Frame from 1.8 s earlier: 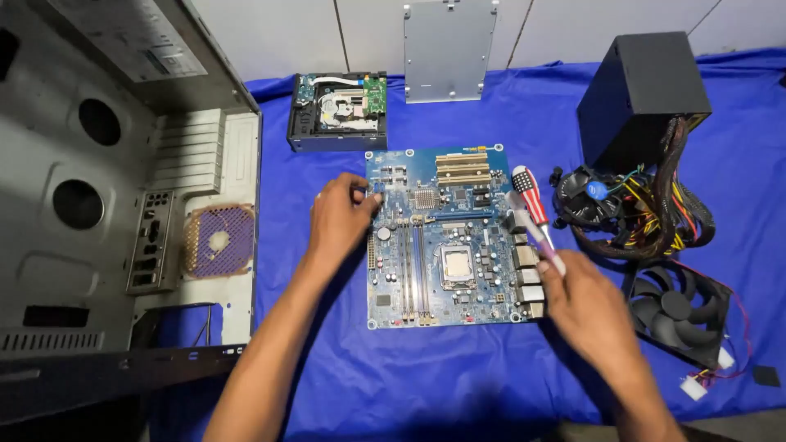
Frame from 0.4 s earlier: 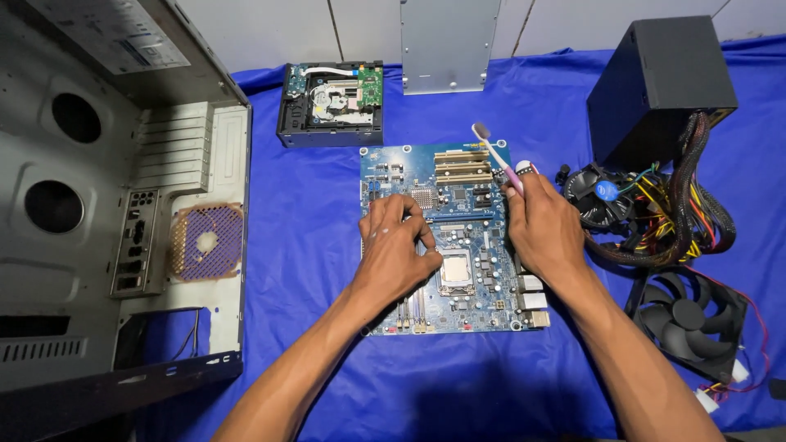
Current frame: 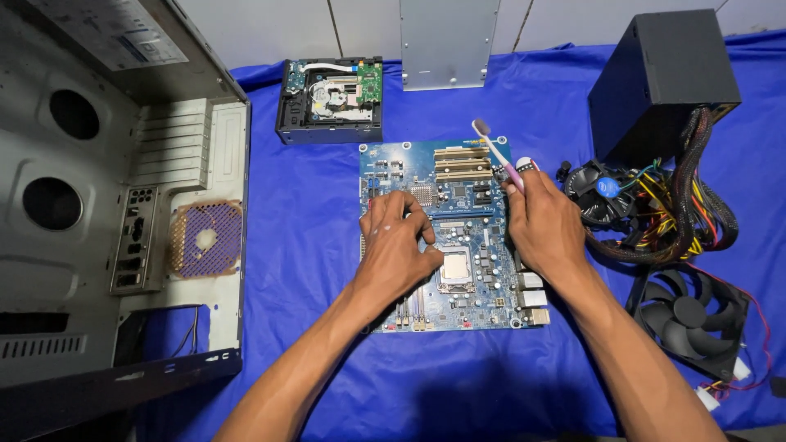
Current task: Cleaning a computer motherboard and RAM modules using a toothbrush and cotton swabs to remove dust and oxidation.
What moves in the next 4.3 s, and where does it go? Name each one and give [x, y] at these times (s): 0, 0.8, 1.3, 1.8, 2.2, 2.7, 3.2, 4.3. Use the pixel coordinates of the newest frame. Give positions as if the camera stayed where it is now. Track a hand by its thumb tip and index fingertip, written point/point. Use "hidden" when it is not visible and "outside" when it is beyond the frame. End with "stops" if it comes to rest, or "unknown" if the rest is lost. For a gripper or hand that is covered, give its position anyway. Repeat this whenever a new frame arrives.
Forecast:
metal CPU socket cover: [456, 270] [456, 270] [455, 271] [456, 270] [456, 271] [454, 272] [454, 272] [461, 313]
left hand: [427, 255]/[426, 250] [427, 257]/[429, 249] [427, 258]/[427, 250] [426, 260]/[426, 248] [434, 255]/[430, 249] [425, 257]/[424, 249] [433, 259]/[432, 247] [449, 348]/[442, 345]
right hand: [513, 189]/[513, 191] [513, 191]/[513, 192] [516, 191]/[517, 194] [518, 191]/[520, 195] [518, 191]/[522, 196] [520, 191]/[526, 195] stops

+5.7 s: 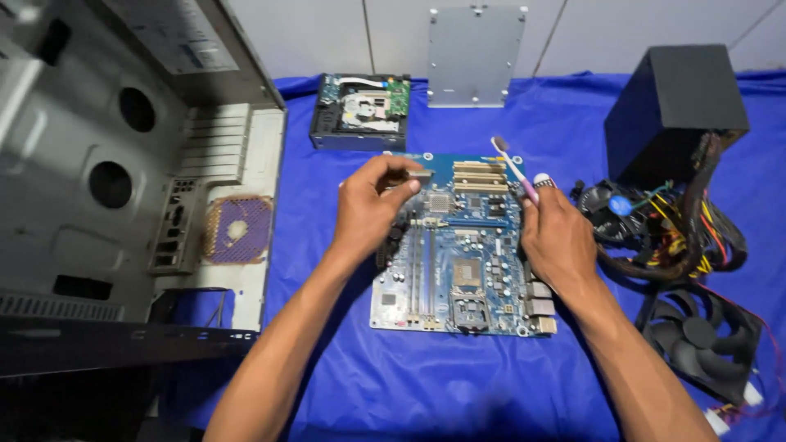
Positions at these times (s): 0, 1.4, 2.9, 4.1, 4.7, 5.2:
square CPU chip: [419, 176] [442, 198] stops
pair of green RAM sticks: [415, 270] [415, 270] [415, 270] [415, 270] [419, 271] [410, 250]
left hand: [417, 186]/[415, 166] [432, 208]/[441, 188] [408, 324]/[396, 293] [417, 224]/[410, 202] [412, 208]/[402, 205] [423, 224]/[403, 216]

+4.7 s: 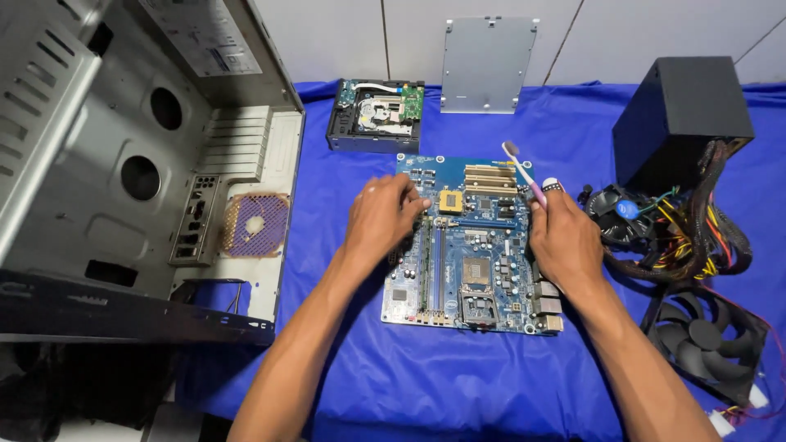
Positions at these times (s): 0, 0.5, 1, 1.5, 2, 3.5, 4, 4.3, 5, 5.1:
pink and white toothbrush: [528, 178] [527, 178] [529, 181] [528, 181] [528, 181] [528, 182] [527, 179] [523, 167] [500, 179] [505, 185]
pair of green RAM sticks: [430, 265] [421, 245] [424, 147] [446, 159] [466, 163] [417, 191] [443, 180] [420, 188] stops
round CPU cooler with blue label: [619, 219] [619, 219] [619, 219] [619, 219] [619, 219] [619, 219] [619, 219] [626, 217] [637, 215] [634, 202]
left hand: [424, 206]/[414, 204] [435, 222]/[415, 214] [409, 124]/[400, 127] [427, 140]/[420, 146] [455, 142]/[450, 151] [405, 200]/[398, 185] [449, 190]/[437, 180] [606, 229]/[615, 189] [615, 234]/[672, 164] [605, 225]/[666, 147]
right hand: [536, 206]/[541, 212] [536, 209]/[543, 214] [537, 209]/[542, 213] [537, 209]/[542, 213] [538, 209]/[542, 211] [536, 210]/[541, 213] [536, 209]/[543, 212] [542, 213]/[543, 211] [527, 237]/[529, 243] [521, 241]/[525, 248]

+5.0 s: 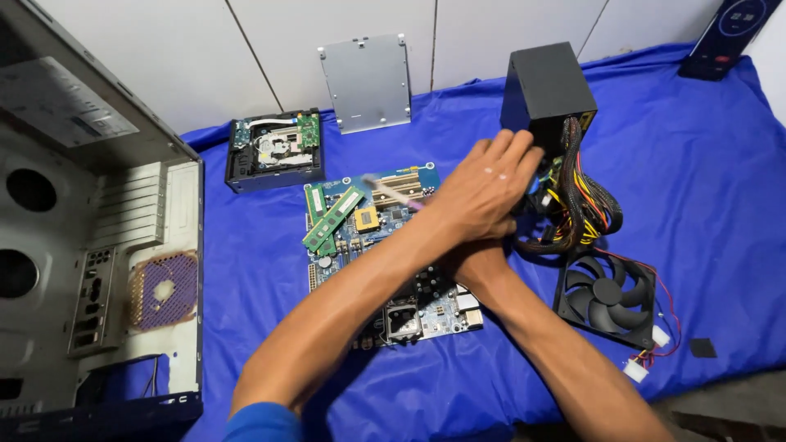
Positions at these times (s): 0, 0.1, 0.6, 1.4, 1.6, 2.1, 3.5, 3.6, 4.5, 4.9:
pink and white toothbrush: [398, 196] [402, 202] [426, 235] [432, 171] [456, 171] [419, 217] [405, 223] [388, 244] [413, 247] [421, 233]
round CPU cooler with blue label: [529, 203] [519, 194] [325, 211] [374, 236] [406, 225] [260, 208] [253, 233] stops
left hand: [509, 227]/[535, 155] [495, 223]/[519, 143] [341, 253]/[300, 171] [355, 297]/[293, 211] [350, 288]/[299, 209] [278, 239]/[212, 196] [358, 270]/[346, 245] [363, 276]/[346, 245] [372, 294]/[374, 288] [379, 296]/[377, 289]
right hand: [435, 246]/[438, 252] [430, 252]/[435, 258] [443, 239]/[418, 216] [396, 204]/[387, 206] [417, 200]/[407, 216] [408, 219]/[398, 210] [428, 224]/[419, 216] [414, 233]/[402, 229] [424, 213]/[427, 189] [431, 205]/[435, 203]

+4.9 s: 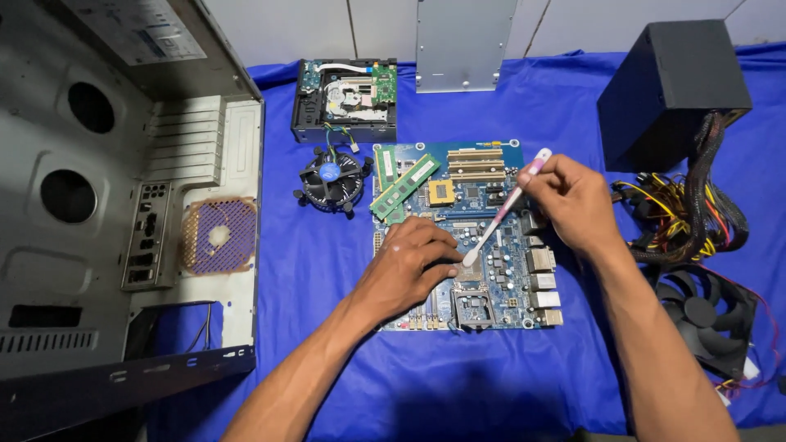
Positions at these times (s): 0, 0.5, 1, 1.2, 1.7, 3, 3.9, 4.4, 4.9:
pink and white toothbrush: [505, 209] [501, 209] [499, 206] [497, 206] [506, 206] [490, 214] [501, 205] [500, 223] [489, 218]
left hand: [458, 270]/[457, 262] [448, 256]/[452, 255] [446, 253]/[445, 252] stops
right hand: [524, 180]/[527, 178] [511, 181]/[526, 142] [513, 179]/[534, 142] [507, 182]/[532, 131] [519, 177]/[537, 136] [498, 189]/[512, 147] [512, 179]/[530, 141] [507, 197]/[509, 157] [498, 191]/[510, 153]

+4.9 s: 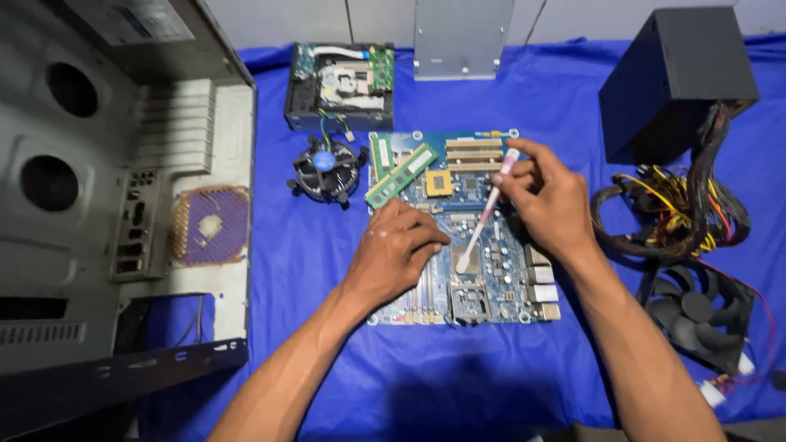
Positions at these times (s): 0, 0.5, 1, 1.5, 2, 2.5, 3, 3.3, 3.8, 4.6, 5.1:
pink and white toothbrush: [488, 209] [495, 197] [501, 212] [497, 216] [490, 209] [495, 197] [511, 197] [508, 196] [494, 200] [495, 219] [487, 213]
right hand: [497, 182]/[510, 142] [505, 174]/[526, 136] [507, 186]/[515, 146] [504, 184]/[511, 144] [496, 182]/[508, 140] [509, 170]/[530, 132] [528, 166]/[535, 129] [523, 165]/[536, 128] [506, 170]/[525, 134] [504, 189]/[505, 154] [493, 186]/[505, 145]

